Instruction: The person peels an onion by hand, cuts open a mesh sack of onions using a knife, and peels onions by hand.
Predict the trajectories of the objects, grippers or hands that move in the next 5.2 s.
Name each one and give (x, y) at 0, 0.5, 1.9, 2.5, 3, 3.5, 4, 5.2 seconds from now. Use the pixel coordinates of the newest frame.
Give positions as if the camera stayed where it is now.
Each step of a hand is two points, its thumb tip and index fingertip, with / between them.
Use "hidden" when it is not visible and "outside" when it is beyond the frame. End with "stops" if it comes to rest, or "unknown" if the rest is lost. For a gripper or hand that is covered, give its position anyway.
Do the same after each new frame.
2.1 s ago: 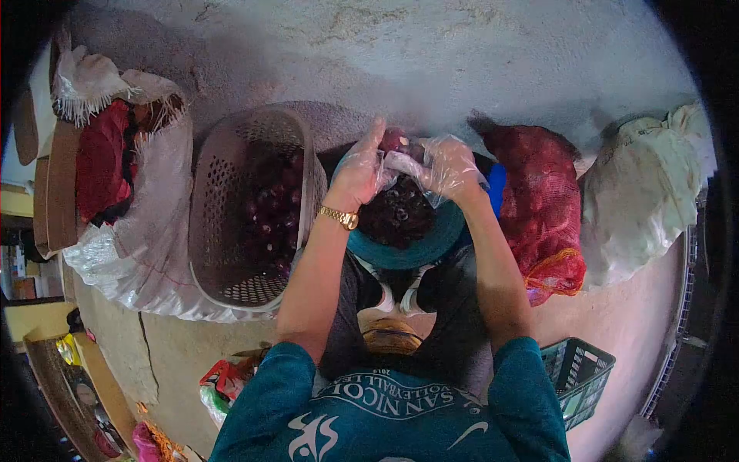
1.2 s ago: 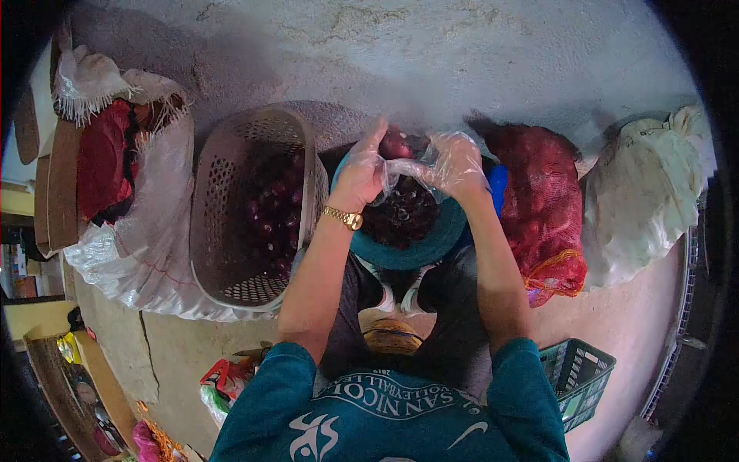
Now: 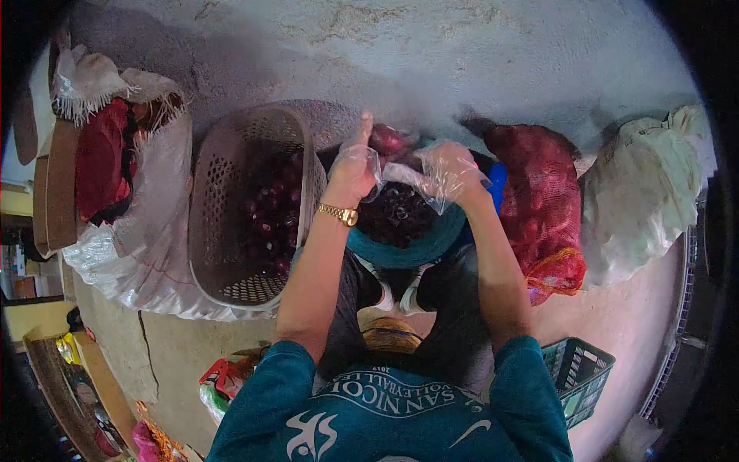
red onion: (387, 141) (384, 137) (397, 154) (397, 155) (394, 153) (395, 151) (387, 146) (396, 151)
small knife: (413, 161) (421, 147) (418, 154) (417, 157) (420, 154) (417, 155) (417, 163) (419, 152)
left hand: (368, 113)/(387, 126) (369, 113)/(387, 121) (388, 123)/(403, 139) (390, 125)/(404, 150) (385, 118)/(401, 142) (388, 123)/(403, 146) (371, 112)/(394, 127) (380, 116)/(403, 140)
right hand: (410, 175)/(420, 158) (404, 174)/(429, 143) (406, 178)/(419, 144) (407, 173)/(422, 148) (410, 173)/(424, 143) (410, 173)/(422, 147) (410, 182)/(419, 152) (406, 176)/(425, 142)

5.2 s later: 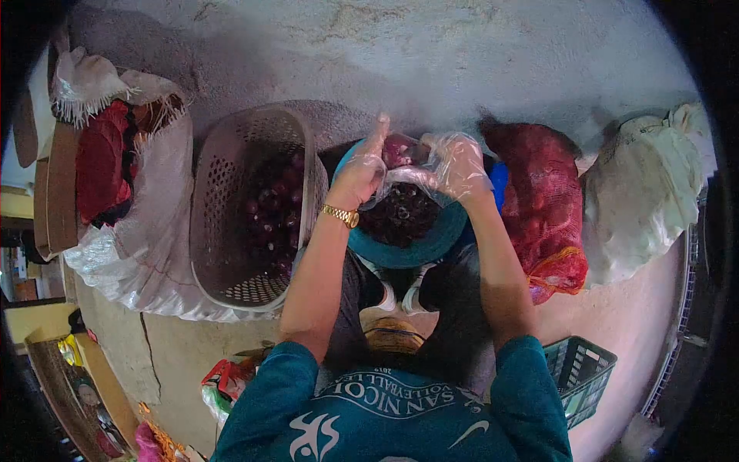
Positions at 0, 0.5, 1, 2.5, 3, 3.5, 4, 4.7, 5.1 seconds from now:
red onion: (397, 151) (397, 150) (384, 142) (392, 136) (384, 136) stops
left hand: (381, 116)/(405, 139) (382, 119)/(401, 133) (361, 111)/(389, 124) (372, 116)/(391, 119) (367, 113)/(387, 115) (365, 120)/(379, 119) stops
right hand: (408, 175)/(427, 142) (408, 175)/(422, 148) (413, 176)/(429, 150) (409, 161)/(428, 142) (402, 177)/(422, 158) (407, 162)/(427, 140) (390, 163)/(424, 142) (394, 155)/(417, 142) (397, 171)/(419, 161)

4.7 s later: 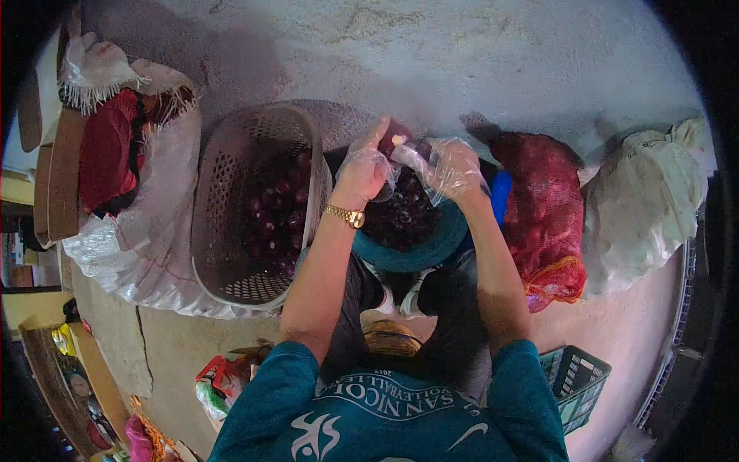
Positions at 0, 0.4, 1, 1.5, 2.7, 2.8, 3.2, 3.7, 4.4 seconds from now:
red onion: (394, 140) (390, 139) (394, 142) (378, 136) (392, 141) (393, 141) (391, 141) (396, 145) (392, 140)
small knife: (424, 150) (418, 166) (423, 145) (414, 172) (419, 149) (420, 150) (418, 163) (424, 147) (418, 162)
left hand: (383, 124)/(392, 123) (379, 120)/(392, 119) (384, 123)/(397, 123) (364, 120)/(378, 122) (382, 130)/(395, 125) (382, 130)/(394, 124) (381, 125)/(392, 121) (389, 124)/(400, 125) (382, 117)/(392, 126)
right hand: (403, 159)/(425, 148) (405, 176)/(426, 166) (402, 166)/(432, 144) (407, 187)/(425, 173) (400, 167)/(428, 149) (400, 164)/(427, 151) (404, 174)/(426, 161) (406, 168)/(432, 140) (403, 175)/(422, 158)

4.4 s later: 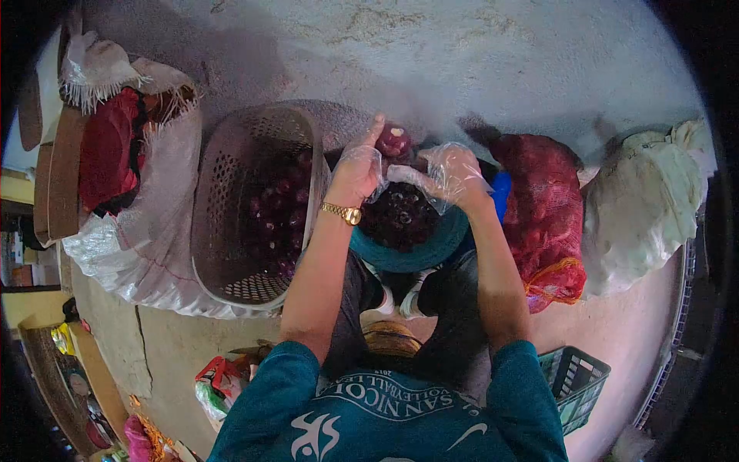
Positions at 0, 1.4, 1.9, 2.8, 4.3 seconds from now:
red onion: (393, 141) (398, 149) (400, 144) (402, 136) (376, 134)
small knife: (418, 163) (421, 150) (429, 158) (433, 133) (424, 144)
left hand: (382, 118)/(393, 126) (388, 121)/(400, 134) (391, 127)/(402, 129) (386, 120)/(402, 127) (364, 119)/(374, 115)
right hand: (403, 175)/(422, 159) (411, 165)/(427, 147) (412, 167)/(428, 161) (405, 155)/(439, 135) (404, 158)/(441, 155)

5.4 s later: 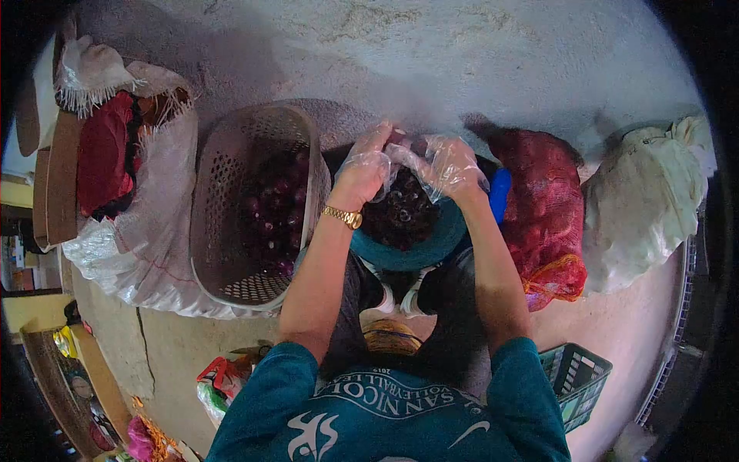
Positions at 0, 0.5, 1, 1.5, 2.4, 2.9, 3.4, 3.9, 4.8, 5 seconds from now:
red onion: (396, 143) (395, 144) (379, 132) (397, 140) (402, 141) (375, 128) (404, 138) (404, 138) (371, 128) (382, 136)
small knife: (419, 146) (423, 150) (410, 169) (426, 141) (426, 145) (425, 153) (432, 136) (429, 139) (424, 154) (424, 141)
left hand: (386, 125)/(397, 127) (390, 130)/(399, 132) (365, 116)/(375, 121) (384, 124)/(394, 131) (391, 124)/(400, 129) (359, 112)/(370, 116) (389, 120)/(406, 128) (390, 120)/(405, 127) (354, 117)/(369, 117) (362, 118)/(376, 119)
right hand: (399, 156)/(430, 156) (404, 161)/(433, 165) (406, 185)/(422, 171) (404, 162)/(436, 141) (422, 158)/(436, 145) (410, 167)/(428, 165) (405, 157)/(440, 136) (406, 155)/(440, 137) (411, 161)/(437, 167) (404, 161)/(438, 147)

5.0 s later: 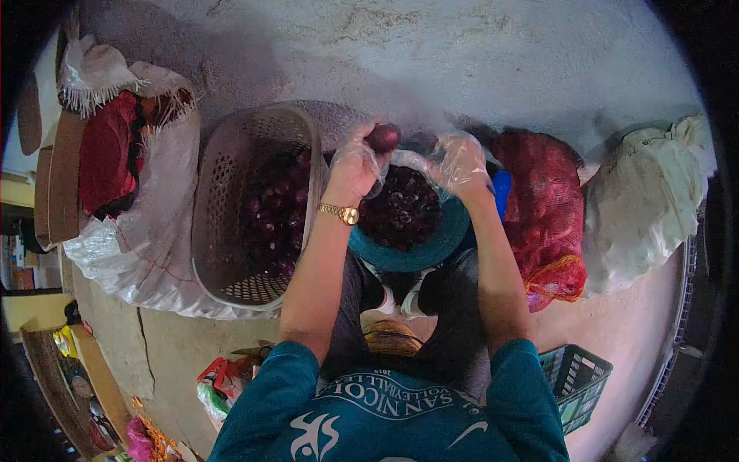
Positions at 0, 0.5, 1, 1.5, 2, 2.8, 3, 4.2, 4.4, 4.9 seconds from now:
red onion: (383, 137) (398, 143) (397, 146) (401, 146) (384, 136) (403, 141) (401, 141) (401, 139) (394, 136) (400, 139)
small knife: (425, 142) (421, 144) (421, 147) (424, 152) (421, 159) (428, 144) (426, 147) (426, 144) (433, 142) (429, 138)
left hand: (363, 119)/(377, 121) (382, 123)/(400, 126) (385, 129)/(398, 127) (395, 132)/(405, 126) (372, 120)/(379, 122) (388, 125)/(400, 129) (388, 123)/(398, 128) (386, 123)/(399, 128) (377, 120)/(391, 125) (384, 123)/(397, 128)

